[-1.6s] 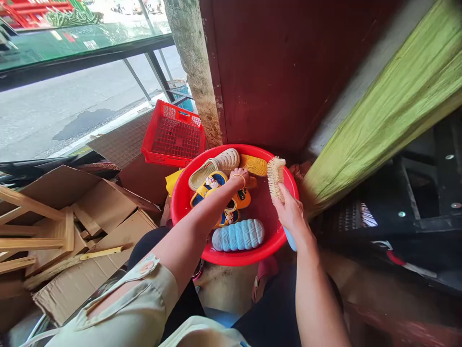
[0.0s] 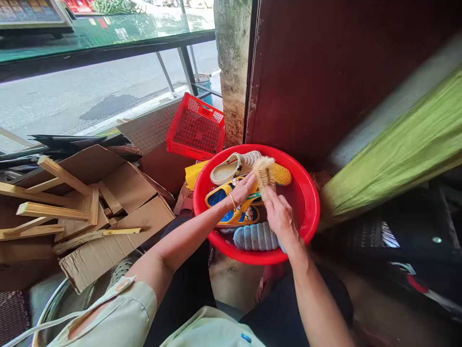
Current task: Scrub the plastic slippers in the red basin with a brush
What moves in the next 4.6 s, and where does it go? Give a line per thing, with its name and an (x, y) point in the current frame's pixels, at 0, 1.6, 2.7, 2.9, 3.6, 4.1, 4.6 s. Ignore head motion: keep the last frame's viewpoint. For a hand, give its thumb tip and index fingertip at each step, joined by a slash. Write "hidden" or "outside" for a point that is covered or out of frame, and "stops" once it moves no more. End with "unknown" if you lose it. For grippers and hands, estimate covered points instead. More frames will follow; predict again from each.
scrub brush with blue handle: (267, 183) (287, 210) (312, 202) (312, 200) (260, 222) (260, 195) (253, 245)
small yellow clog: (279, 174) (279, 174) (285, 183) (293, 178) (251, 205) (251, 215) (247, 209)
yellow slipper with teal insole: (250, 198) (229, 180) (230, 175) stops
left hand: (260, 177)/(264, 174) (233, 165)/(235, 166) (278, 191)/(291, 174) (290, 194)/(299, 166) (244, 184)/(258, 189) (252, 198)/(256, 197) (236, 193)/(254, 198)
right hand: (268, 201)/(265, 187) (287, 218)/(282, 206) (310, 208)/(307, 197) (309, 205)/(308, 195) (263, 241)/(262, 221) (262, 212)/(260, 197) (258, 250)/(252, 236)

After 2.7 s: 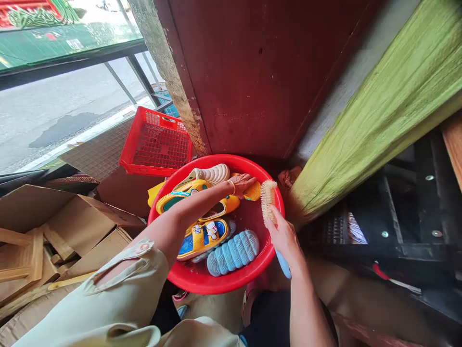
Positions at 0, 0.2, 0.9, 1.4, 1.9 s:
scrub brush with blue handle: (271, 212) (272, 210) (211, 251) (213, 218) (211, 275)
small yellow clog: (252, 191) (251, 190) (199, 235) (203, 246) (200, 237)
left hand: (246, 200)/(257, 180) (250, 206)/(256, 175) (195, 208)/(215, 208) (206, 221)/(216, 216) (191, 216)/(215, 217)
right hand: (269, 220)/(268, 206) (268, 217)/(269, 204) (212, 275)/(215, 248) (214, 238)/(215, 219) (215, 282)/(212, 263)

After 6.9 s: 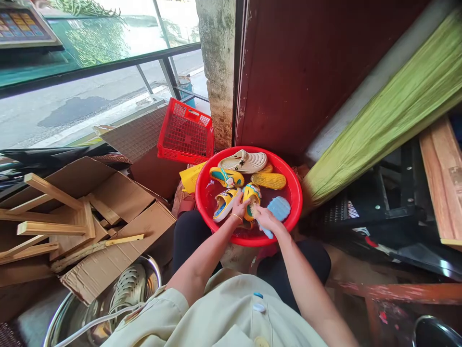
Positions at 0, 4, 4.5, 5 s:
scrub brush with blue handle: (258, 217) (258, 206) (254, 211) (257, 212)
light blue slipper: (277, 209) (247, 186) stops
left hand: (251, 199)/(245, 191) (242, 190)/(247, 193) (242, 191)/(246, 192) (247, 195)/(246, 192)
right hand: (256, 215)/(252, 209) (251, 204)/(247, 200) (249, 207)/(245, 205) (252, 214)/(249, 215)

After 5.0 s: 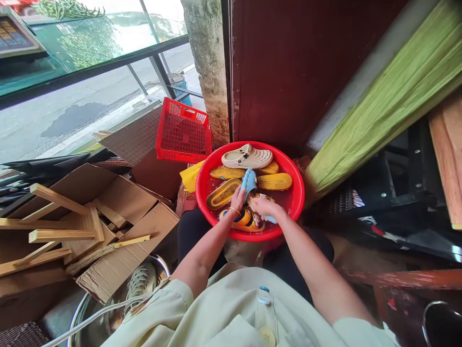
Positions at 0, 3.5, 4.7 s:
scrub brush with blue handle: (258, 206) (293, 183) (270, 181)
light blue slipper: (248, 183) (270, 184) (248, 196)
left hand: (247, 189)/(246, 187) (255, 191)/(256, 190) (248, 210)/(244, 208)
right hand: (253, 209)/(250, 209) (281, 187)/(279, 185) (262, 192)/(266, 186)

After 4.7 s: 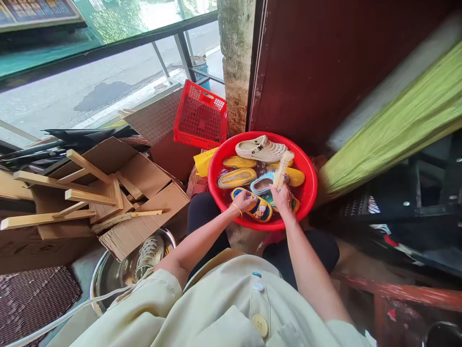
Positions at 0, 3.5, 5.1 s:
scrub brush with blue handle: (282, 174) (274, 198) (264, 192)
yellow slipper with blue insole: (237, 178) (237, 178) (259, 186)
left hand: (256, 200)/(252, 198) (258, 210)/(259, 204) (252, 183)/(254, 183)
right hand: (273, 184)/(277, 180) (281, 207)/(276, 196) (270, 206)/(268, 193)

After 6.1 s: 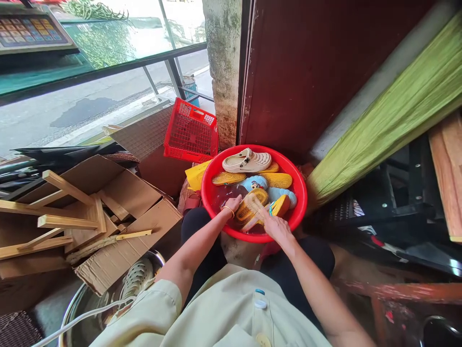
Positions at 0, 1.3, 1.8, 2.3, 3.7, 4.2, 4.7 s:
scrub brush with blue handle: (258, 209) (266, 195) (268, 204) (274, 198) (272, 197) (275, 201) (290, 206)
light blue slipper: (254, 183) (254, 183) (254, 183) (254, 183) (254, 183) (254, 183) (276, 176)
yellow slipper with teal insole: (228, 178) (255, 196) (256, 198) (253, 199) (248, 202) (247, 205) (247, 208)
right hand: (266, 223)/(263, 209) (267, 208)/(269, 198) (272, 217)/(271, 204) (274, 205)/(275, 192) (272, 209)/(273, 200) (278, 214)/(280, 204) (288, 211)/(286, 209)

